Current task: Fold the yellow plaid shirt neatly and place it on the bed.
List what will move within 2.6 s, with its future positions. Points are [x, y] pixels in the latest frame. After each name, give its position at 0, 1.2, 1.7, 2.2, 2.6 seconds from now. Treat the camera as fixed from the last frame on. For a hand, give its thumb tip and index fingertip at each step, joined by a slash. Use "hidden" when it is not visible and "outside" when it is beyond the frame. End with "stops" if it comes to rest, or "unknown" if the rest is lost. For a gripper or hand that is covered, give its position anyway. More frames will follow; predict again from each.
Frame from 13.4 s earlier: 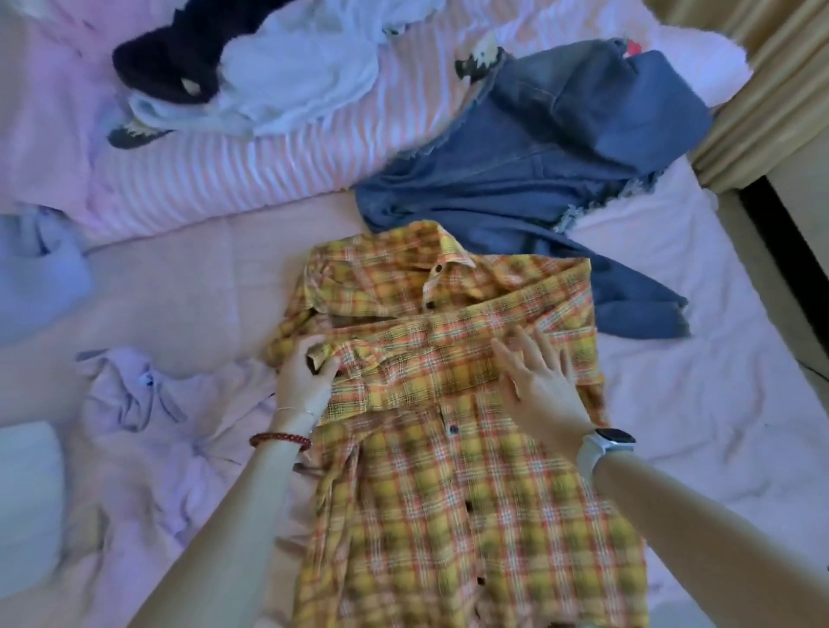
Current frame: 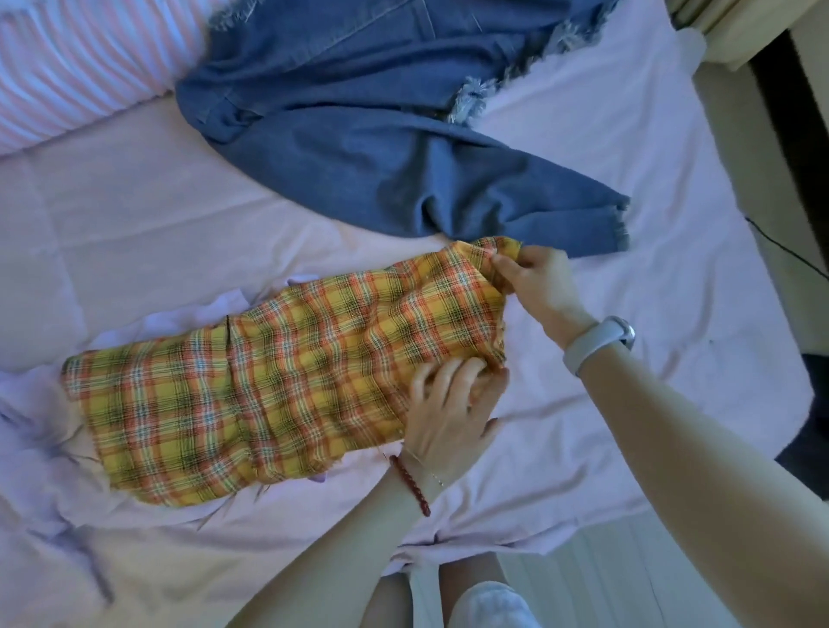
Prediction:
yellow plaid shirt: [298, 379] [305, 380] [308, 379] [316, 382] [183, 426]
left hand: [501, 404]/[498, 365] [480, 418]/[489, 426] unknown
right hand: [494, 253]/[509, 283] [501, 246]/[510, 265] [509, 277]/[522, 281] [465, 342]/[472, 316] [194, 411]/[204, 374]

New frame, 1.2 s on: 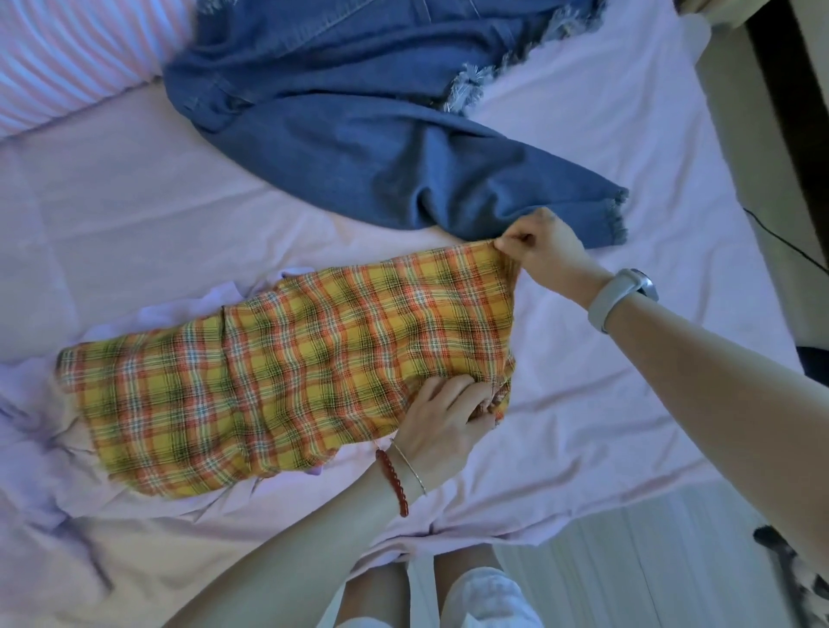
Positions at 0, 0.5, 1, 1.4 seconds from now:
yellow plaid shirt: [298, 373] [301, 371] [309, 374] [174, 420]
right hand: [497, 237]/[506, 257] [504, 269]/[517, 273] [459, 335]/[466, 309] [184, 406]/[194, 368]

